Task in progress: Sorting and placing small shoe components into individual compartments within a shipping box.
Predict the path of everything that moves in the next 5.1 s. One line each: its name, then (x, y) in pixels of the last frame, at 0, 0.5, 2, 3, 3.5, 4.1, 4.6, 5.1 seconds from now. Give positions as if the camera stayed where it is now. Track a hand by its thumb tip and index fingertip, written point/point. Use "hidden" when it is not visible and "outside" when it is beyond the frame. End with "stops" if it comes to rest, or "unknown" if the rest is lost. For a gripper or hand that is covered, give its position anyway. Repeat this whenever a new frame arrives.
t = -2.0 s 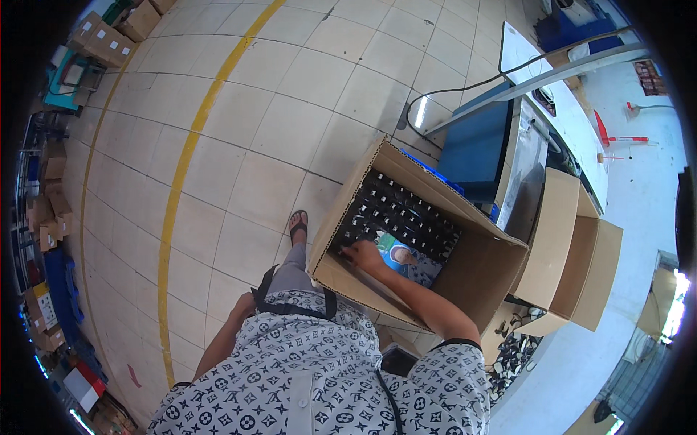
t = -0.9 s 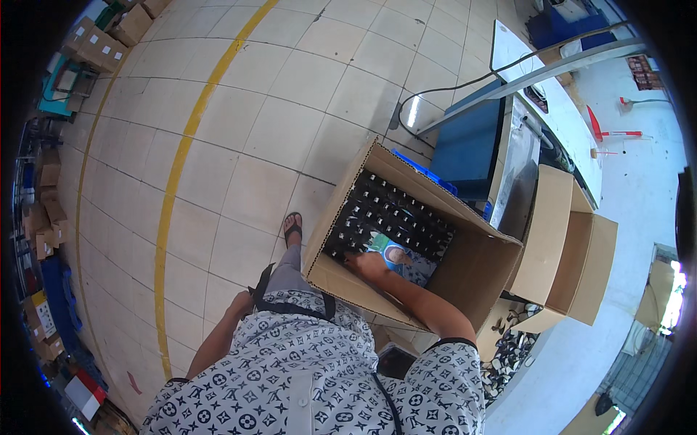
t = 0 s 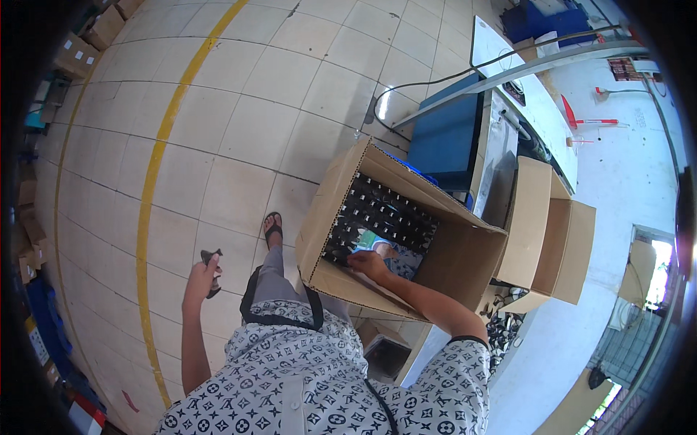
black shoe heel: (210, 259) (346, 255) hidden hidden hidden hidden hidden hidden
black shoe heel: (212, 288) (315, 299) (392, 241) (373, 248) hidden hidden hidden hidden
bunch of black and white shoe heels: hidden hidden hidden hidden hidden (503, 343) (495, 348) (470, 358)
left hand: (215, 256)/(220, 269) (346, 277)/(339, 286) (390, 239)/(405, 210) (363, 257)/(373, 242) (399, 268)/(407, 259) (502, 335)/(516, 325) (498, 331)/(499, 325) (474, 351)/(476, 346)
right hand: (348, 263)/(348, 260) (393, 266)/(390, 247) (391, 253)/(394, 246) (371, 245)/(371, 245) (452, 272)/(453, 260) (455, 374)/(461, 386) (485, 353)/(483, 353) (459, 354)/(466, 351)

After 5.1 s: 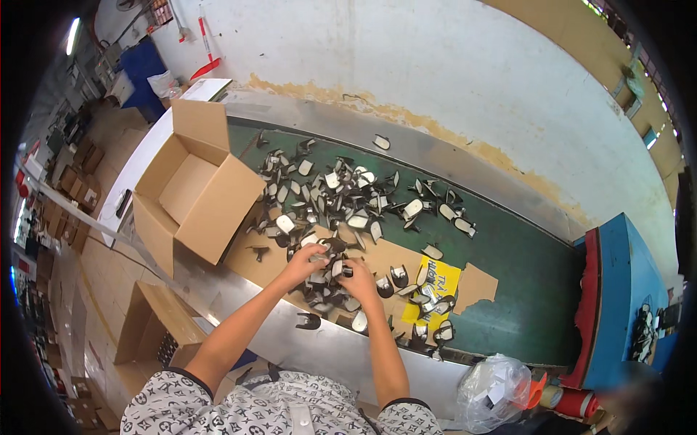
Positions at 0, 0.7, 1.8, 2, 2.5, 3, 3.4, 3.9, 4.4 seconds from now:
bunch of black and white shoe heels: (329, 272) (313, 280) hidden hidden hidden hidden hidden hidden hidden
black shoe heel: hidden hidden (185, 349) (209, 351) (228, 357) (214, 368) hidden hidden hidden
black shoe heel: hidden hidden (145, 402) (136, 397) (144, 392) (144, 392) (157, 365) (224, 346) hidden
left hand: (324, 261)/(321, 255) (312, 282)/(309, 277) (144, 398)/(147, 396) (132, 395)/(134, 393) (144, 391)/(142, 389) (145, 393)/(142, 390) (162, 369)/(148, 349) (196, 357)/(197, 353) (207, 357)/(208, 356)
right hand: (337, 278)/(342, 261) (333, 292)/(330, 266) (184, 345)/(186, 342) (209, 349)/(212, 347) (228, 362)/(237, 358) (208, 369)/(218, 371) (152, 363)/(159, 364) (227, 347)/(228, 345) (185, 365)/(189, 361)

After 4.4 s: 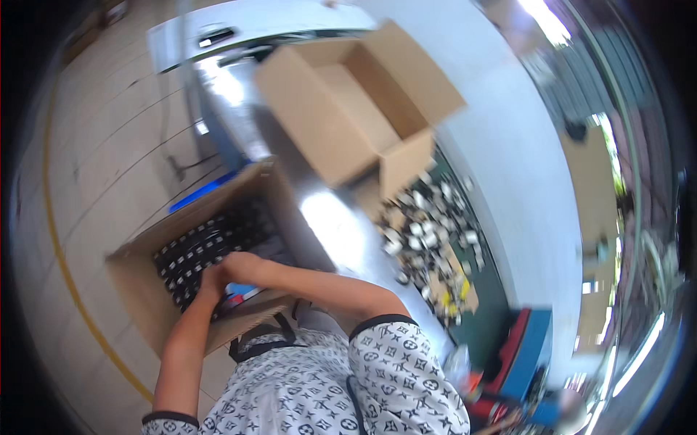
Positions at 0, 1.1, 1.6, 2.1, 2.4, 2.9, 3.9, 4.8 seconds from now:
bunch of black and white shoe heels: hidden (418, 237) (402, 289) (400, 303) (400, 303) hidden hidden hidden
black shoe heel: hidden hidden hidden (413, 317) (443, 318) (265, 275) hidden hidden
black shoe heel: hidden hidden hidden (370, 276) (390, 297) (168, 300) (200, 278) (248, 296)
left hand: (228, 271)/(228, 269) (410, 243)/(414, 229) (395, 288)/(401, 277) (367, 275)/(373, 270) (384, 304)/(388, 293) (173, 308)/(160, 302) (198, 282)/(194, 270) (155, 353)/(146, 343)
right hand: (225, 279)/(227, 274) (423, 254)/(429, 240) (408, 309)/(425, 296) (416, 319)/(420, 313) (449, 314)/(448, 313) (267, 273)/(272, 269) (202, 287)/(203, 269) (251, 303)/(256, 298)

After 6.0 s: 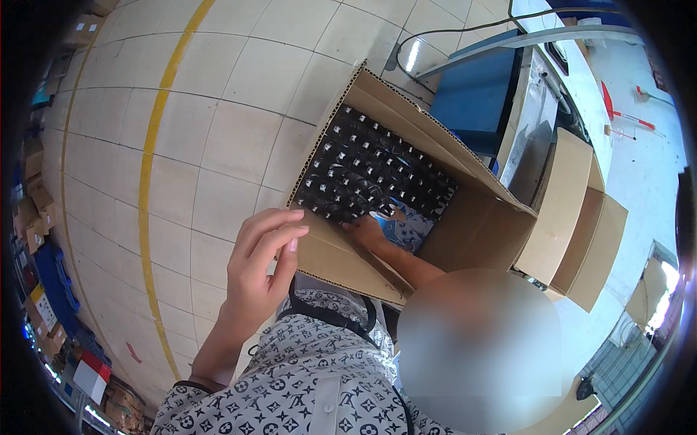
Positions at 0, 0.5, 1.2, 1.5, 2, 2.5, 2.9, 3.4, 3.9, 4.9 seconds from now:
black shoe heel: hidden hidden (398, 350) (406, 366) (432, 377) (402, 228) (376, 220) (381, 223) hidden hidden
black shoe heel: hidden hidden (424, 346) (435, 327) (445, 355) (344, 188) (344, 197) (347, 200) (375, 221) (363, 213)
left hand: (291, 242)/(302, 229) (307, 245)/(317, 234) (419, 345)/(424, 338) (424, 333)/(431, 332) (443, 352)/(452, 353) (332, 199)/(335, 183) (330, 208)/(336, 192) (334, 213)/(341, 195) (367, 220)/(384, 205) (344, 224)/(342, 222)
right hand: (341, 227)/(351, 232) (351, 227)/(360, 231) (394, 350)/(405, 353) (403, 360)/(412, 366) (435, 371)/(443, 370) (403, 240)/(398, 232) (386, 224)/(383, 216) (375, 228)/(379, 220) (393, 233)/(394, 224) (445, 380)/(445, 373)

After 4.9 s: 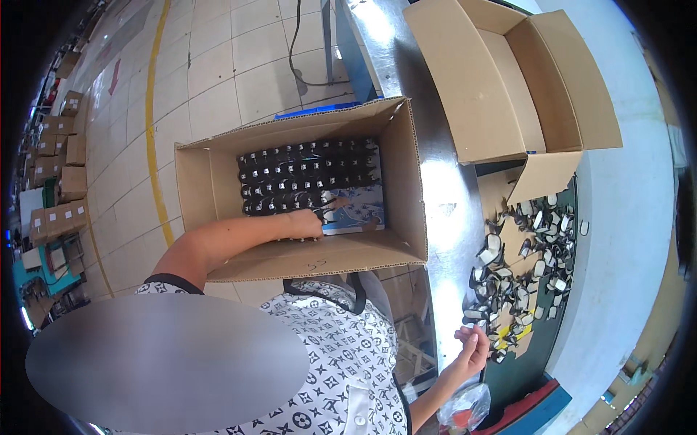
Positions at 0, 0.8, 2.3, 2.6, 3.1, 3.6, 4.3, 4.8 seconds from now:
black shoe heel: hidden hidden (475, 289) (479, 297) (353, 197) (357, 199) hidden hidden
black shoe heel: hidden hidden (404, 272) (227, 225) (234, 227) (235, 228) (296, 175) (354, 214)
left hand: (311, 237)/(310, 236) (301, 229)/(305, 229) (396, 287)/(399, 280) (227, 226)/(221, 225) (238, 231)/(226, 225) (243, 236)/(228, 226) (299, 199)/(298, 163) (219, 230)/(219, 214)
right hand: (476, 336)/(475, 328) (478, 343)/(477, 336) (466, 285)/(472, 292) (481, 291)/(487, 291) (352, 207)/(353, 199) (354, 206)/(354, 197) (290, 197)/(295, 186) (356, 225)/(359, 222)

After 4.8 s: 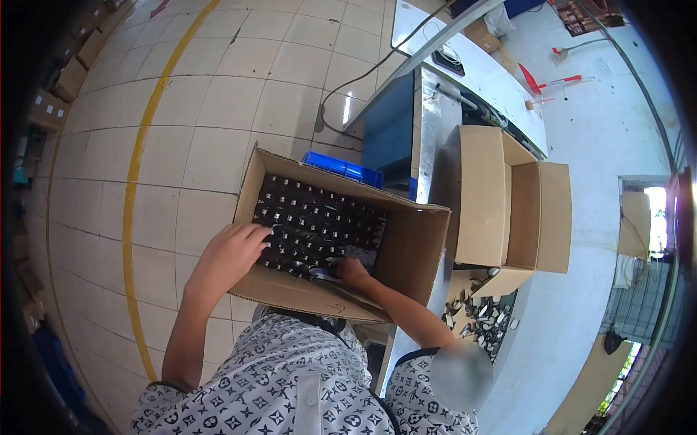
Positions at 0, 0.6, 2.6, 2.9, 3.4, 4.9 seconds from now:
black shoe heel: hidden hidden (375, 269) (360, 269) (355, 263) hidden
left hand: (259, 249)/(265, 233) (289, 293)/(300, 284) (285, 270)/(286, 262) (260, 262)/(265, 255) (335, 233)/(337, 230) (309, 253)/(307, 239)
right hand: (338, 274)/(340, 273) (331, 254)/(332, 250) (382, 275)/(384, 266) (359, 270)/(360, 265) (350, 266)/(345, 260) (335, 285)/(338, 276)

